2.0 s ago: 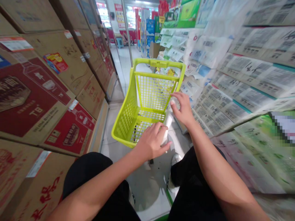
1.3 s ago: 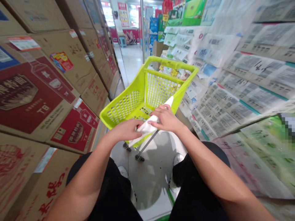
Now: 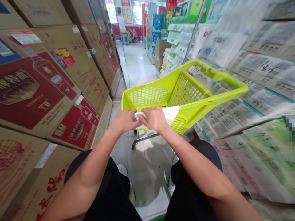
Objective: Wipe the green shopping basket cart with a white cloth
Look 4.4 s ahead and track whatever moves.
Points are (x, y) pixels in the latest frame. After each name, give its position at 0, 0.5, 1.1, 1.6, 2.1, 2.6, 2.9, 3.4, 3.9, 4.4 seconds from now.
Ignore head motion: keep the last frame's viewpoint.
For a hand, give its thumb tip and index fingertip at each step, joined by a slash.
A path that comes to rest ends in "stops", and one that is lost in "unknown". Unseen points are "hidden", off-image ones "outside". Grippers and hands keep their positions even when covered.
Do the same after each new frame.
green shopping basket cart: (171, 99) (170, 100) (168, 100) (167, 100) stops
white cloth: (161, 115) (178, 114) (163, 118) (173, 115) (176, 111) (167, 113) (161, 116) (181, 109) (193, 105) (194, 106)
left hand: (141, 118)/(136, 116) (143, 117)/(136, 111) (141, 111)/(137, 113) (143, 110)/(143, 108) (140, 107)/(137, 102) (143, 112)/(137, 104) (144, 112)/(139, 106) (144, 112)/(139, 109) (143, 112)/(138, 109) (143, 113)/(137, 112)
right hand: (138, 116)/(143, 114) (169, 106)/(171, 111) (148, 113)/(156, 115) (156, 111)/(160, 113) (169, 102)/(172, 107) (170, 102)/(171, 107) (150, 110)/(154, 113) (168, 104)/(170, 107) (182, 96)/(183, 100) (185, 98)/(185, 102)

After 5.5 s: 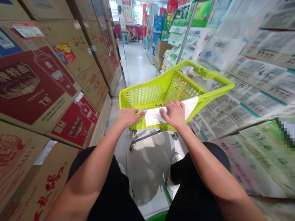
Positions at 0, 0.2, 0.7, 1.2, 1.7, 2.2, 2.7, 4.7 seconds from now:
green shopping basket cart: (166, 98) (165, 98) (164, 98) (163, 98) (163, 98) (162, 97) (162, 97) (153, 101)
white cloth: (171, 113) (189, 106) (175, 110) (174, 111) (171, 111) (170, 113) (171, 113) (162, 120)
left hand: (146, 111)/(137, 115) (145, 112)/(138, 117) (144, 113)/(135, 116) (143, 111)/(137, 114) (144, 112)/(139, 113) (148, 119)/(142, 115) (148, 122)/(142, 117) unknown
right hand: (162, 108)/(165, 109) (180, 99)/(180, 102) (167, 107)/(170, 109) (165, 106)/(165, 109) (161, 107)/(164, 110) (157, 110)/(159, 111) (158, 111)/(162, 111) (155, 136)/(157, 128)

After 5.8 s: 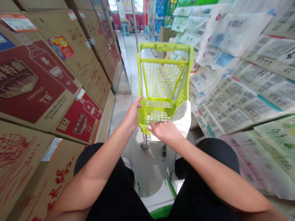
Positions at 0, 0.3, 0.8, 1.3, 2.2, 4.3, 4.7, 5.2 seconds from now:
green shopping basket cart: (163, 95) (164, 96) (161, 95) (163, 93) (162, 92) (149, 94) (154, 95) (157, 96)
white cloth: (179, 123) (183, 125) (169, 128) (167, 130) (165, 129) (190, 110) (204, 107) (201, 106)
left hand: (143, 107)/(144, 97) (149, 111)/(150, 99) (139, 108)/(142, 100) (147, 108)/(148, 103) (152, 108)/(151, 107) (122, 87)/(114, 84) (128, 91)/(125, 89) (132, 91)/(128, 92)
right hand: (149, 129)/(153, 127) (145, 130)/(149, 129) (161, 129)/(168, 129) (149, 130)/(155, 127) (153, 128)/(159, 127) (176, 105)/(179, 106) (179, 102)/(181, 106) (182, 106)/(188, 106)

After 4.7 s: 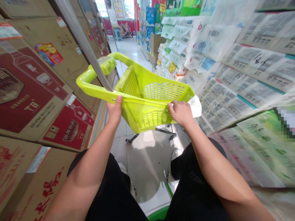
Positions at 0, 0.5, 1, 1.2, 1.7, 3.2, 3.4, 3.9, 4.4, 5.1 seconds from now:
green shopping basket cart: (145, 98) (147, 99) (148, 100) (149, 100) (149, 100) (151, 100) (151, 100) (150, 100) (145, 99) (149, 101)
white cloth: (191, 107) (188, 107) (191, 107) (182, 110) (166, 109) (163, 111) (168, 111) (167, 112) (180, 112) (168, 112)
left hand: (119, 96)/(117, 93) (122, 96)/(120, 96) (125, 96)/(122, 97) (127, 97)/(123, 98) (122, 97)/(121, 97) (126, 98)/(125, 100) (126, 98)/(124, 99) (124, 98)/(123, 99) (116, 97)/(112, 99) (119, 99)/(115, 100)
right hand: (169, 104)/(171, 107) (172, 108)/(177, 107) (169, 105)/(171, 110) (167, 101)/(168, 101) (156, 107)/(159, 104) (150, 102)/(150, 101) (158, 101)/(163, 106) (148, 103)/(154, 106) (174, 100)/(175, 107) (156, 100)/(159, 106)

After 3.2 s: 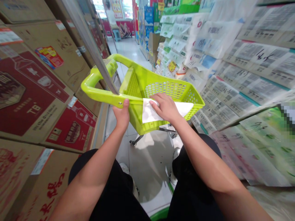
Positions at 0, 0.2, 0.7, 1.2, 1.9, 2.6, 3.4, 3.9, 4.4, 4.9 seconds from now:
green shopping basket cart: (151, 100) (151, 100) (150, 100) (145, 99) (149, 101) (151, 100) (155, 96) (146, 95) (138, 99) (140, 96)
white cloth: (164, 110) (169, 111) (168, 112) (181, 111) (169, 112) (163, 111) (166, 110) (153, 105) (159, 108) (147, 107)
left hand: (126, 99)/(126, 100) (126, 98)/(124, 100) (124, 99)/(124, 100) (116, 98)/(113, 100) (119, 100)/(115, 101) (119, 99)/(119, 99) (123, 101)/(118, 104) (106, 97)/(109, 101) (89, 104)/(95, 108) (98, 100)/(100, 105)
right hand: (150, 102)/(150, 101) (158, 101)/(164, 106) (148, 103)/(154, 106) (175, 100)/(176, 107) (156, 100)/(160, 105) (147, 102)/(148, 105) (151, 99)/(154, 106) (134, 97)/(140, 103) (145, 100)/(151, 108) (128, 103)/(132, 100)

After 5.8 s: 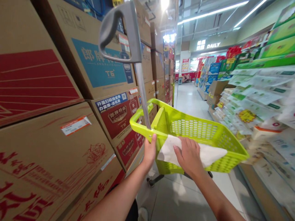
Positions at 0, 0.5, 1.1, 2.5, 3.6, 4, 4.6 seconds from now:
green shopping basket cart: (187, 138) (186, 140) (186, 140) (185, 140) (185, 143) (188, 143) (188, 144)
white cloth: (190, 153) (208, 155) (203, 154) (201, 154) (204, 157) (204, 160) (201, 160)
left hand: (155, 133)/(155, 133) (155, 134)/(156, 132) (156, 133)/(155, 131) (148, 136)/(142, 139) (181, 142)/(177, 142) (184, 149)/(179, 142) (184, 143)/(176, 142)
right hand: (176, 145)/(178, 139) (193, 141)/(194, 144) (191, 138)/(191, 145) (191, 140)/(192, 142) (191, 142)/(189, 138) (187, 147)/(187, 145) (178, 142)/(179, 147)

